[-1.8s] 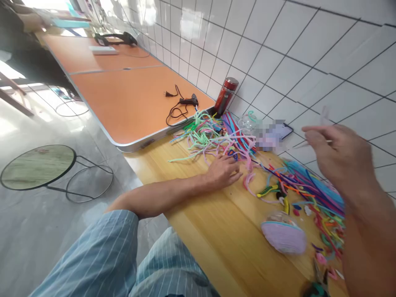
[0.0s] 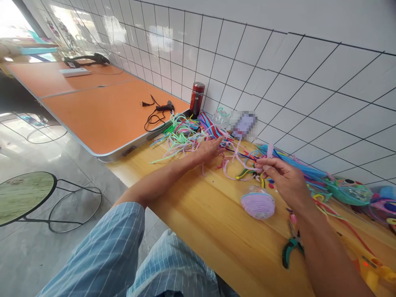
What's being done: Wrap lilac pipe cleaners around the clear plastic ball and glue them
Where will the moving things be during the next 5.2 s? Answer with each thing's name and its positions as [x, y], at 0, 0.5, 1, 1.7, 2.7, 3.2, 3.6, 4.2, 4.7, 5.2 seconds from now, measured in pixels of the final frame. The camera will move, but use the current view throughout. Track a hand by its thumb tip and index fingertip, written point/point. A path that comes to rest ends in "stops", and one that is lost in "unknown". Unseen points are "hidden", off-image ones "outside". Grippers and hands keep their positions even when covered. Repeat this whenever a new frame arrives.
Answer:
long lilac pipe cleaner: [254, 167] [289, 186] [310, 210] [305, 207] [296, 207] [310, 212] [306, 213] [297, 216] [289, 214] [281, 229]
curled pale pink pipe cleaner: [225, 168] [230, 172] [236, 176] [211, 179] [208, 176] [217, 154] hidden hidden hidden hidden
left hand: [224, 150]/[224, 139] [223, 162]/[226, 161] [227, 174]/[225, 171] [214, 183]/[217, 176] [207, 178]/[208, 178] [216, 163]/[218, 163] [233, 168]/[229, 170] [297, 210]/[274, 214] [261, 210]/[246, 212] [249, 222]/[242, 230]
right hand: [263, 165]/[257, 163] [290, 190]/[285, 186] [310, 208]/[310, 203] [314, 210]/[312, 204] [303, 209]/[300, 202] [317, 212]/[312, 207] unknown

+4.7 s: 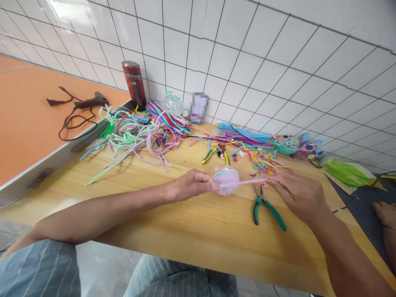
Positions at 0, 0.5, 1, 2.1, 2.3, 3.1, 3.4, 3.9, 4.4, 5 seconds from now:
long lilac pipe cleaner: [249, 182] [247, 197] [252, 190] [253, 195] [253, 192] [248, 191] [250, 191] [251, 196] [252, 190] [255, 195]
left hand: [224, 190]/[213, 196] [219, 204]/[215, 213] [215, 204]/[205, 214] [214, 216]/[200, 223] [211, 208]/[197, 216] [209, 198]/[201, 205] [209, 198]/[202, 205] [213, 210]/[201, 216] [212, 206]/[200, 212] [214, 208]/[203, 216]
right hand: [268, 181]/[261, 180] [277, 190]/[270, 190] [293, 176]/[290, 181] [296, 170]/[296, 179] [298, 172]/[299, 180] [297, 170]/[293, 174] [299, 171]/[295, 173] [300, 173]/[298, 179] [294, 174]/[295, 180] [299, 178]/[301, 180]

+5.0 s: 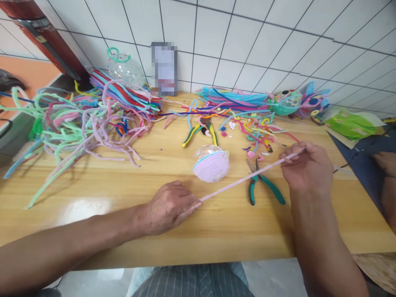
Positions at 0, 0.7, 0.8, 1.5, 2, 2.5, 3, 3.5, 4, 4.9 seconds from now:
long lilac pipe cleaner: [249, 177] [249, 179] [250, 178] [254, 168] [257, 166] [241, 191] [209, 198] [209, 200] stops
left hand: [198, 204]/[188, 214] [202, 208]/[189, 216] [201, 207]/[189, 215] [197, 194]/[188, 206] [198, 192]/[190, 206] [200, 197]/[191, 208] [204, 210]/[203, 209] [205, 203]/[201, 208] [205, 212]/[197, 211] [202, 210]/[191, 212]
right hand: [303, 144]/[306, 148] [304, 141]/[305, 150] [305, 141]/[306, 150] [311, 147]/[308, 146] [310, 140]/[308, 145] [237, 193]/[241, 176] [213, 196]/[207, 199] [212, 196]/[209, 199] [213, 200]/[211, 205] [215, 199]/[216, 204]

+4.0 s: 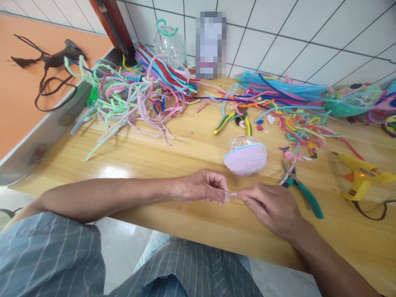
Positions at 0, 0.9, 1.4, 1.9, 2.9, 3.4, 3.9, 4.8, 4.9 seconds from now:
long lilac pipe cleaner: [238, 195] [240, 194] [259, 186] [272, 190] [268, 189] [268, 189] [272, 191] [266, 204] [283, 188]
left hand: [235, 202]/[223, 199] [232, 200]/[218, 199] [230, 192]/[217, 190] [226, 190]/[214, 190] [227, 194]/[213, 194] [225, 192]/[212, 195] [223, 194]/[213, 197] [227, 201]/[218, 203] [229, 203]/[219, 205]
right hand: [244, 193]/[238, 197] [245, 192]/[243, 198] [272, 184]/[268, 188] [299, 192]/[293, 193] [315, 188]/[310, 193] [324, 190]/[320, 197] [325, 189]/[317, 191] [258, 205]/[260, 187] [244, 213]/[241, 198]

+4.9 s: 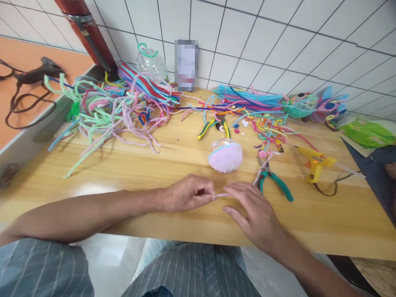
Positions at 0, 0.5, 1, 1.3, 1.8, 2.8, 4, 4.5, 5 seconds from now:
long lilac pipe cleaner: [256, 178] [256, 174] [250, 145] [257, 154] [252, 158] [241, 150] [238, 159] [229, 177] [229, 177]
lilac-wrapped clear plastic ball: [225, 155] [225, 155] [226, 153] [223, 152] [221, 153] [219, 153] [214, 146] [218, 151] [218, 151]
left hand: [215, 198]/[207, 202] [218, 189]/[216, 180] [220, 174]/[229, 142] [222, 161]/[221, 135] [217, 166]/[222, 136] [219, 174]/[220, 135] [214, 161]/[213, 129] [217, 165]/[218, 134] [223, 171]/[216, 133]
right hand: [229, 204]/[225, 191] [253, 175]/[251, 177] [248, 147]/[247, 149] [247, 141]/[247, 143] [244, 146]/[244, 147] [241, 150]/[240, 152] [236, 161]/[235, 162] [287, 173]/[285, 176] [310, 177]/[329, 183]

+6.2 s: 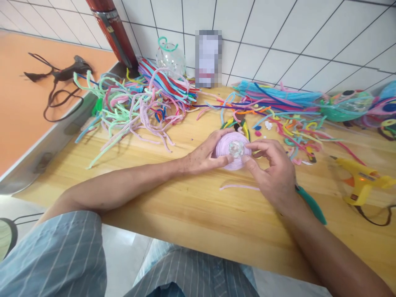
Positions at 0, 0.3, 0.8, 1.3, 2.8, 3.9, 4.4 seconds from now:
yellow hot glue gun: [363, 177] [363, 177] [363, 177] [363, 177] [363, 177] [374, 184] [307, 175]
left hand: [233, 162]/[236, 131] [234, 160]/[235, 130] [233, 159]/[237, 131] [234, 165]/[236, 130] [236, 167]/[233, 134] [237, 169]/[241, 136] [237, 171]/[243, 137]
right hand: [244, 156]/[244, 149] [243, 157]/[245, 147] [242, 158]/[246, 147] [243, 160]/[246, 148] [330, 200]/[338, 202] [347, 188]/[337, 185] [294, 187]/[289, 189]

